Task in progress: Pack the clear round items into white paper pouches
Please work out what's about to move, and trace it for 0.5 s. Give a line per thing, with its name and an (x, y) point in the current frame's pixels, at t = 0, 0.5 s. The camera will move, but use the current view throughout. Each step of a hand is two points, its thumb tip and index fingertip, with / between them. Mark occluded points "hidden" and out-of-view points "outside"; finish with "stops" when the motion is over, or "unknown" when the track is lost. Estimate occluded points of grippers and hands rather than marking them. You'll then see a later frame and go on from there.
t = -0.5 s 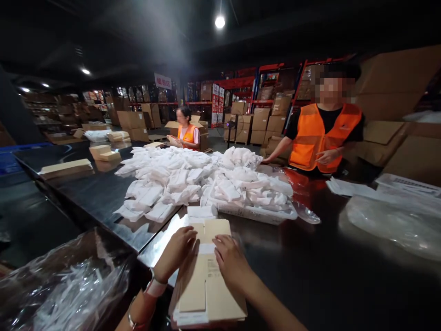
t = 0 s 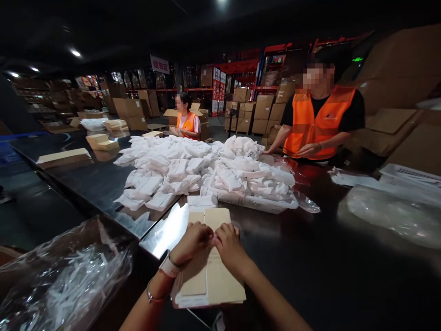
right hand: (215, 236)/(214, 239) (222, 228)/(223, 237)

